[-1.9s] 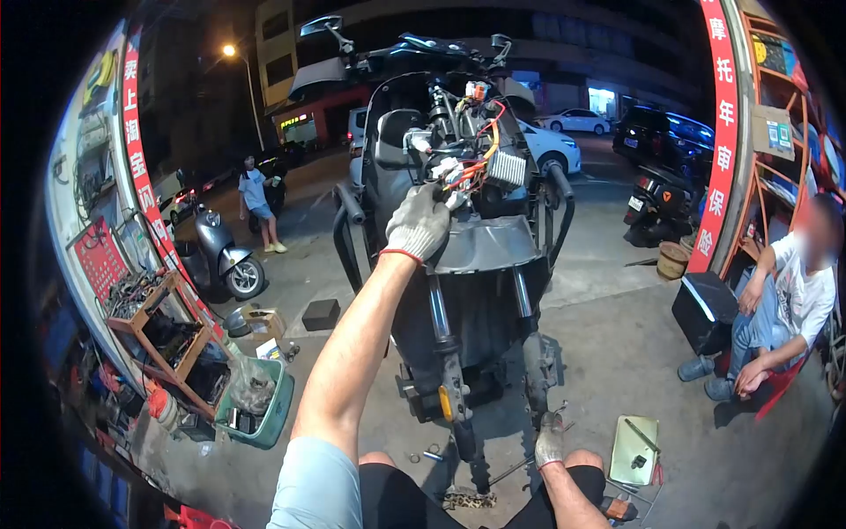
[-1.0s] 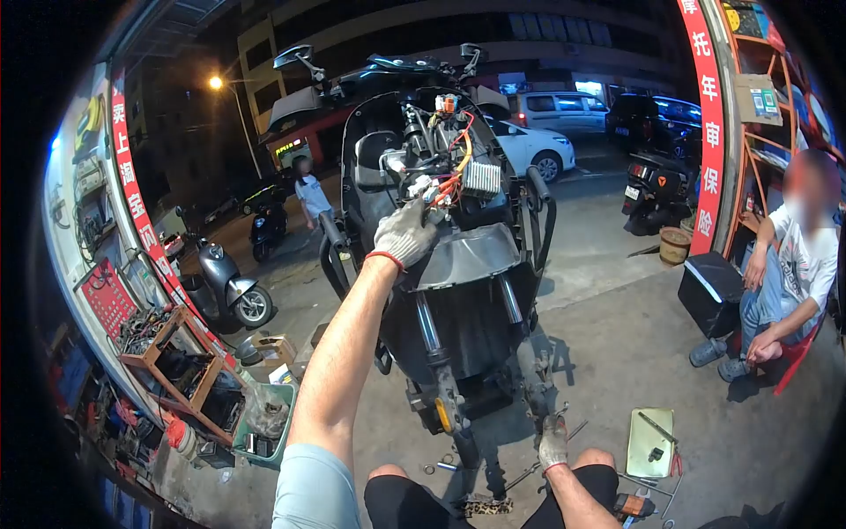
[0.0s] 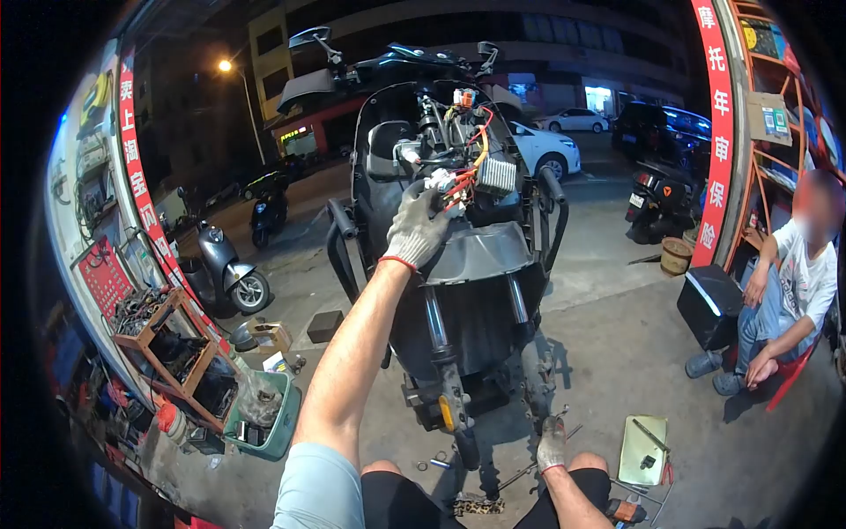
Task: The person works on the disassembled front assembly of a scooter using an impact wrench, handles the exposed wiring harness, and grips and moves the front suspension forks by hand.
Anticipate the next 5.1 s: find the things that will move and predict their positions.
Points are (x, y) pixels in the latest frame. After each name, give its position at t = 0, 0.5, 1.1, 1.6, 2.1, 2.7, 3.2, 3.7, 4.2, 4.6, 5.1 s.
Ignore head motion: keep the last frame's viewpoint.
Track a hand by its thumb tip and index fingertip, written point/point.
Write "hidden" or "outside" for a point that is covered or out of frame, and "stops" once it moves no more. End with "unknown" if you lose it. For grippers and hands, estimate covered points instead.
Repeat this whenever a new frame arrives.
left hand: (443, 215)/(432, 189) (449, 207)/(427, 168) (443, 212)/(424, 182) (410, 225)/(396, 208) (483, 453)/(462, 433) (472, 445)/(459, 436) (464, 434)/(454, 428) (466, 434)/(459, 431) (481, 449)/(460, 437) (501, 453)/(471, 440) (511, 456)/(476, 436)
right hand: (548, 417)/(542, 425) (548, 416)/(542, 424) (549, 416)/(543, 424) (548, 416)/(542, 424) (548, 418)/(543, 424) (545, 428)/(546, 431) (530, 447)/(537, 443) (527, 448)/(536, 444) (552, 423)/(546, 428) (551, 412)/(540, 417) (547, 409)/(533, 417)

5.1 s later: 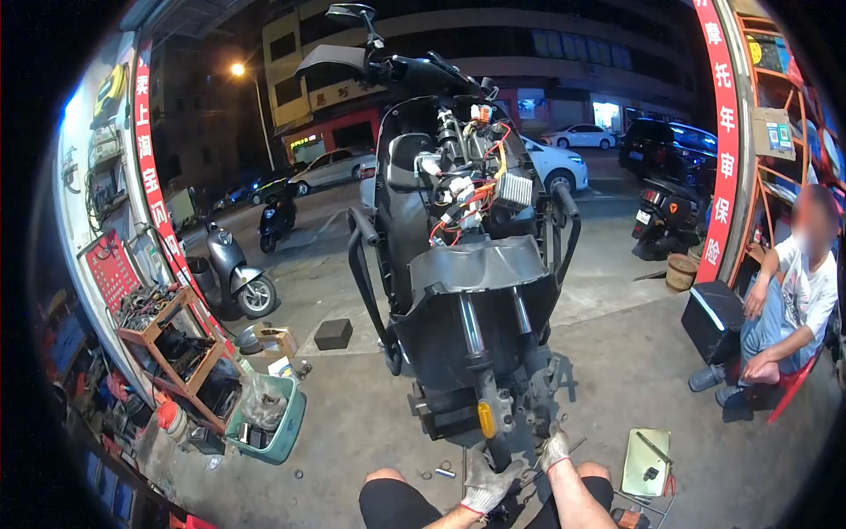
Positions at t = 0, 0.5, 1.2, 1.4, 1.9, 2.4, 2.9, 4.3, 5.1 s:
scooter front suspension fork assembly: (510, 370) (512, 369) (498, 372) (494, 371) (490, 377) (497, 373) (504, 377) (503, 371) (489, 375)
left hand: (522, 462)/(487, 443) (526, 463)/(491, 442) (480, 450)/(463, 437) (476, 443)/(461, 432) (474, 435)/(471, 434) (481, 447)/(466, 441) (509, 452)/(486, 440) (497, 455)/(479, 438) (474, 438)/(453, 425)
right hand: (556, 418)/(541, 426) (552, 417)/(538, 424) (561, 438)/(555, 441) (555, 445)/(553, 445) (541, 455)/(540, 455) (563, 439)/(550, 442) (564, 426)/(548, 432) (563, 429)/(549, 432) (544, 455)/(542, 454)

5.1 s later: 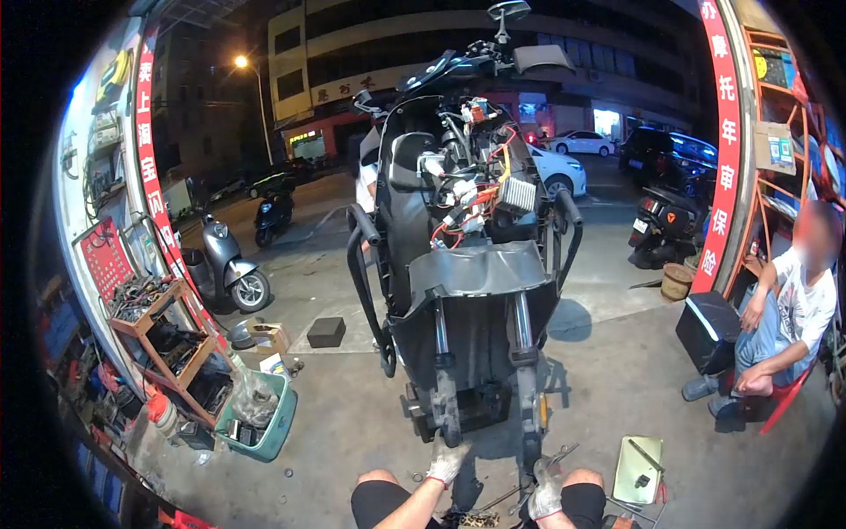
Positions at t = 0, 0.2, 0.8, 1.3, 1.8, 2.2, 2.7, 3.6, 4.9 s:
scooter front suspension fork assembly: (485, 380) (486, 378) (497, 377) (506, 375) (499, 376) (489, 375) (491, 377) (507, 376) (496, 377)
left hand: (468, 443)/(447, 429) (470, 444)/(459, 437) (490, 460)/(472, 452) (520, 464)/(495, 449) (489, 463)/(475, 448) (470, 448)/(457, 438) (475, 452)/(463, 445) (523, 463)/(498, 445) (480, 457)/(461, 448)
right hand: (539, 462)/(537, 460) (538, 461)/(536, 459) (559, 438)/(544, 441) (551, 425)/(531, 430) (558, 436)/(543, 440) (554, 452)/(545, 455) (560, 445)/(548, 449) (546, 424)/(529, 431) (558, 440)/(547, 442)

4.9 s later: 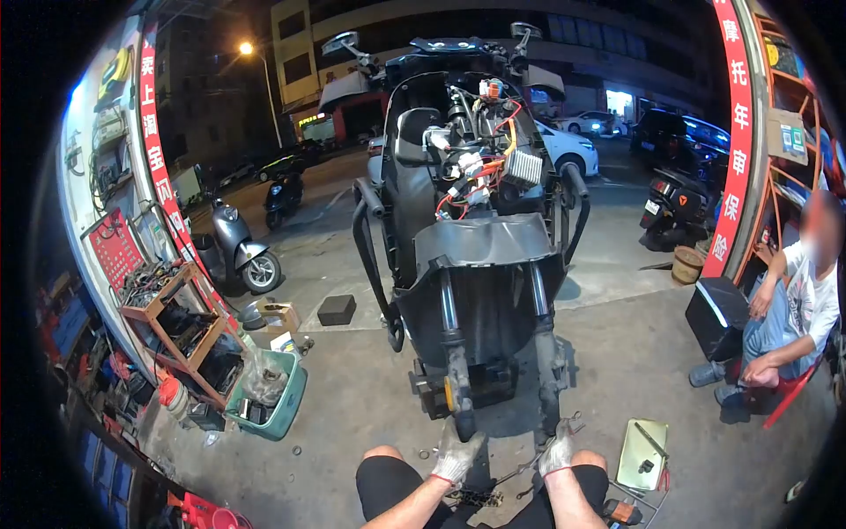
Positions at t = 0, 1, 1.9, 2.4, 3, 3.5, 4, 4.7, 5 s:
left hand: (483, 433)/(465, 423) (497, 436)/(481, 417) (473, 414)/(463, 409) (483, 428)/(466, 422) (524, 441)/(502, 421) (491, 442)/(479, 423) (476, 421)/(466, 416) (474, 418)/(466, 413) (483, 430)/(468, 422)
right hand: (563, 419)/(552, 421) (563, 412)/(548, 416) (549, 439)/(544, 438) (563, 422)/(550, 423) (555, 399)/(534, 405) (563, 410)/(546, 413) (559, 429)/(550, 432) (542, 438)/(544, 434) (562, 420)/(551, 422)

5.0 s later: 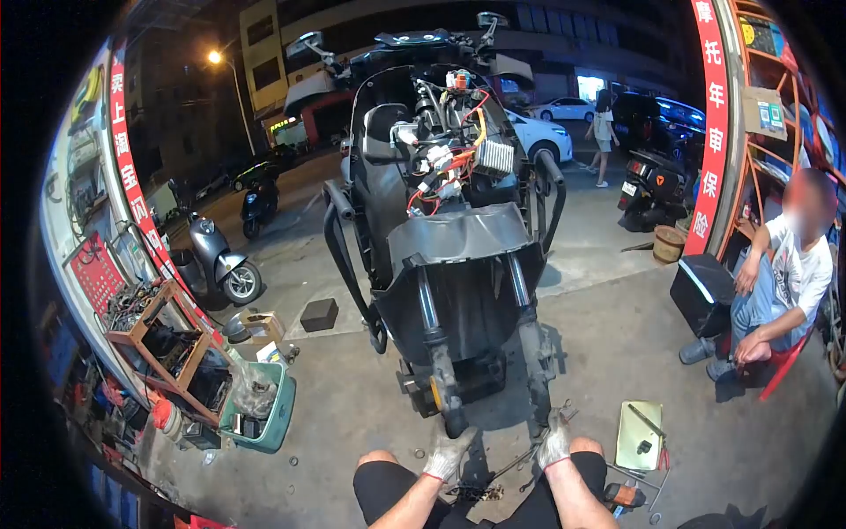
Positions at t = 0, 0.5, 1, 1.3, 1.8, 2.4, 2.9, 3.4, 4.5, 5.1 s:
left hand: (474, 427)/(458, 420) (517, 431)/(493, 415) (487, 433)/(474, 414) (468, 425)/(456, 420) (463, 407)/(458, 409) (472, 425)/(457, 421) (499, 436)/(481, 422) (510, 434)/(486, 416) (468, 415)/(458, 413) (470, 420)/(458, 419)
right hand: (553, 410)/(543, 412) (544, 392)/(527, 399) (551, 400)/(538, 406) (552, 416)/(544, 418) (533, 431)/(534, 432) (555, 412)/(544, 415) (549, 394)/(530, 403) (543, 393)/(527, 400) (552, 421)/(542, 421) (555, 413)/(541, 418)

